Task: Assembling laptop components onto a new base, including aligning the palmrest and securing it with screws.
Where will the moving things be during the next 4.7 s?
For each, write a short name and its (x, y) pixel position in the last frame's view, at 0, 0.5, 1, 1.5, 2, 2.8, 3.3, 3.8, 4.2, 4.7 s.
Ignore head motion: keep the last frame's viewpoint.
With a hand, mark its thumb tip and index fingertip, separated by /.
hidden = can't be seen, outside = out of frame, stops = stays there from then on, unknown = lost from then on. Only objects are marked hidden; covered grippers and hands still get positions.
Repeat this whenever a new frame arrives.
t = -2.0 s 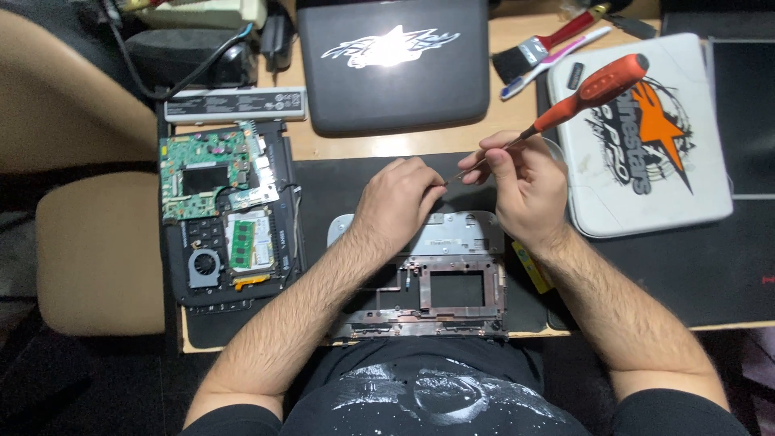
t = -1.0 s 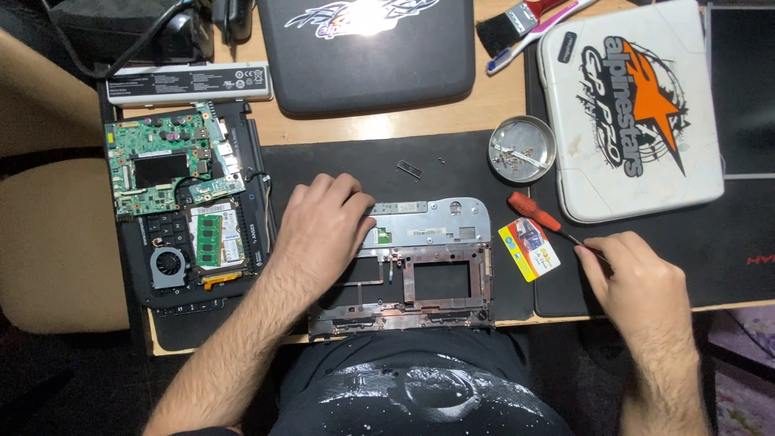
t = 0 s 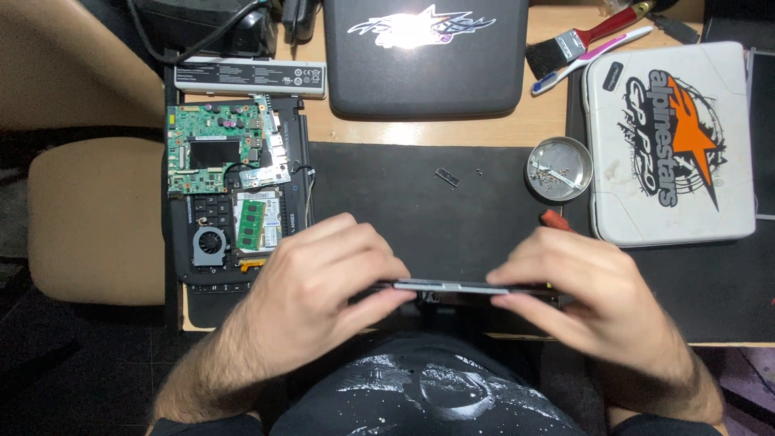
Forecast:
laptop palmrest with metal plate: (446, 293) (440, 302) (439, 299) (440, 297) (438, 263) (439, 289) stops
left hand: (416, 288)/(401, 280) (409, 343)/(404, 326) (405, 348)/(402, 325) (402, 331)/(402, 320) (403, 259)/(393, 245) (419, 261)/(410, 248) (414, 270)/(411, 256) (409, 264)/(412, 253) (407, 257)/(417, 252) (414, 246)/(414, 242)
right hand: (495, 304)/(492, 280) (495, 346)/(476, 321) (493, 335)/(475, 315) (490, 331)/(474, 309) (498, 265)/(496, 245) (462, 267)/(474, 255) (466, 265)/(470, 261) (465, 266)/(469, 261) (465, 261)/(468, 260) (460, 251)/(464, 251)

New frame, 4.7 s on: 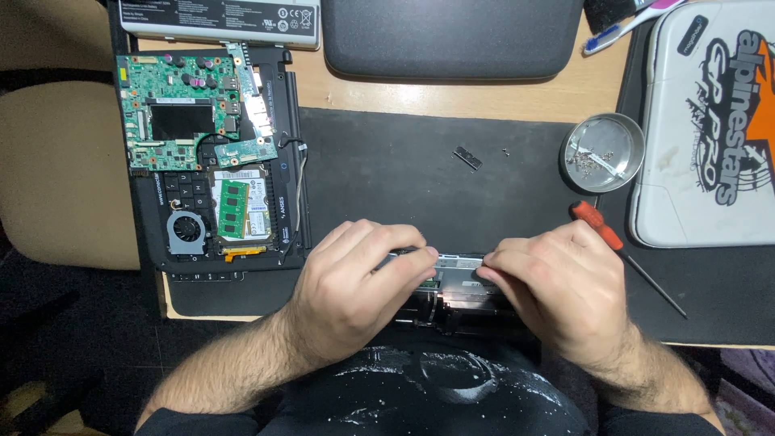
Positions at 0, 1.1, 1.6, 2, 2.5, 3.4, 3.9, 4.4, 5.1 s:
laptop palmrest with metal plate: (453, 293) (454, 296) (473, 372) (470, 404) (458, 392) (463, 372) (461, 359) (460, 323) (465, 345)
left hand: (430, 259)/(430, 255) (438, 272)/(425, 249) (442, 367)/(431, 353) (444, 421)/(426, 401) (422, 395)/(405, 381) (419, 363)/(426, 355) (408, 344)/(432, 340) (436, 298)/(426, 281) (442, 326)/(424, 316)
right hand: (485, 262)/(489, 263) (485, 274)/(496, 267) (504, 370)/(523, 361) (507, 407)/(532, 400) (504, 399)/(515, 387) (508, 363)/(513, 353) (514, 349)/(504, 340) (495, 315)/(510, 302) (633, 273)/(642, 273)

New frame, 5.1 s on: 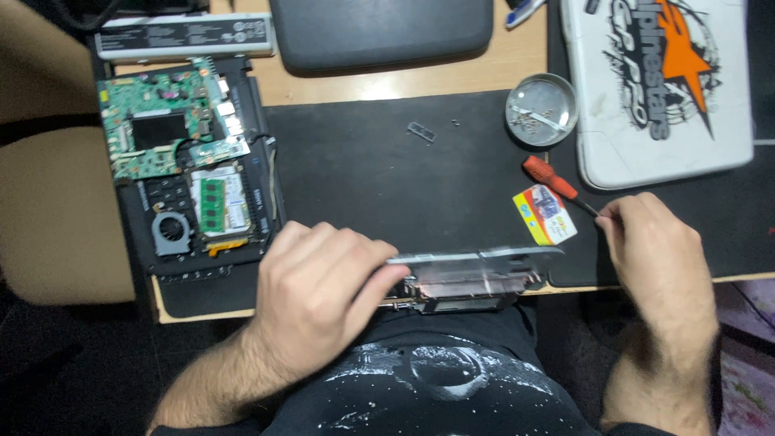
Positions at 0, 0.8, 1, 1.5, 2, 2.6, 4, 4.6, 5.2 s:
orange-handled screwdriver: (574, 197) (676, 211) (693, 220) (687, 222) (668, 248) (660, 297) (681, 243) (681, 257) (674, 265)
laptop palmrest with metal plate: (430, 277) (425, 302) (429, 289) (417, 253) (419, 233) stops
left hand: (406, 262)/(390, 257) (425, 290)/(395, 279) (425, 297)/(397, 282) (425, 266)/(398, 257) (433, 239)/(402, 226) (428, 230)/(396, 224) (430, 234)/(402, 219) (430, 233)/(404, 228) (430, 237)/(400, 222)
right hand: (601, 225)/(609, 223) (543, 258)/(565, 249) (518, 286)/(553, 266) (498, 265)/(543, 256) (500, 249)/(541, 247) (495, 261)/(515, 272) (485, 252)/(532, 244) (505, 252)/(552, 249) (481, 260)/(504, 241)

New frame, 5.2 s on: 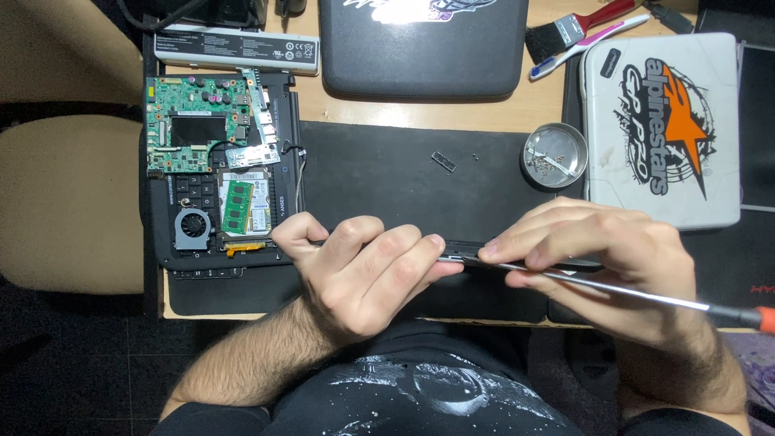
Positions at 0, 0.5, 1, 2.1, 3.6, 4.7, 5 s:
orange-handled screwdriver: (684, 304) (686, 200) (688, 175) (587, 216) (525, 204) stops
laptop palmrest with metal plate: (453, 253) (451, 251) (449, 250) (453, 256) (442, 230) (428, 233) (427, 231)
left hand: (460, 258)/(433, 242) (462, 253)/(434, 234) (464, 254)/(434, 238) (417, 259)/(422, 258) (400, 210)/(382, 196) (355, 170)/(384, 169) (360, 173)/(378, 165)
right hand: (506, 284)/(531, 269) (519, 241)/(557, 233) (503, 247)/(523, 238) (605, 292)/(606, 264) (515, 219)/(562, 186) (498, 181)/(486, 176) (529, 185)/(508, 170)

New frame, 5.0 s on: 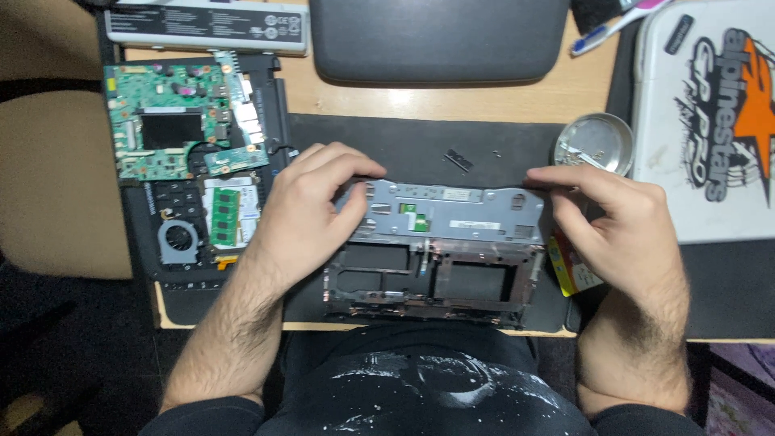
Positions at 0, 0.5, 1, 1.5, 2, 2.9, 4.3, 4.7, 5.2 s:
orange-handled screwdriver: (556, 236) (556, 236) (573, 226) outside (725, 255) (711, 271) (658, 332) (655, 312) (628, 276)
laptop palmrest with metal plate: (436, 251) (439, 261) (434, 267) (431, 267) (433, 268) (442, 264) (478, 343) stops
left hand: (359, 184)/(380, 175) (353, 194)/(371, 199) (346, 200)/(361, 200) (410, 244)/(415, 190) (404, 220)/(423, 180) (408, 241)/(425, 190) (659, 353)/(663, 306) (631, 304)/(689, 303) (605, 282)/(616, 278)
right hand: (559, 195)/(535, 177) (584, 209)/(575, 189) (564, 234)/(578, 222) (768, 251)/(772, 212) (737, 260)/(715, 221) (679, 274)/(670, 241) (600, 315)/(562, 236) (565, 274)/(559, 241) (568, 250)/(557, 240)

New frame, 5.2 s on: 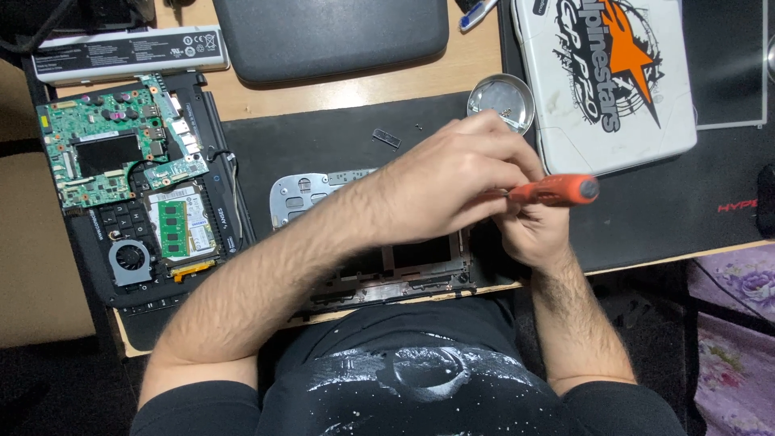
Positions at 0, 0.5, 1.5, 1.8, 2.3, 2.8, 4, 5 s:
orange-handled screwdriver: (530, 193) (529, 187) (619, 157) (635, 165) (616, 164) (417, 155) (301, 206) (273, 219)
laptop palmrest with metal plate: (375, 252) (375, 252) (375, 252) (375, 252) (375, 252) (344, 246) (325, 269) (325, 269)
left hand: (517, 206)/(524, 199) (515, 203)/(511, 195) (451, 192)/(455, 181) (456, 179)/(455, 175) (392, 126)/(393, 124) (261, 219)/(258, 205) (253, 225)/(278, 189) (280, 224)/(253, 236)
right hand: (500, 201)/(490, 195) (496, 200)/(494, 212) (511, 176)/(501, 165) (521, 174)/(510, 165) (518, 178)/(501, 165) (352, 190)/(342, 192) (302, 213)/(282, 208) (264, 238)/(285, 236)

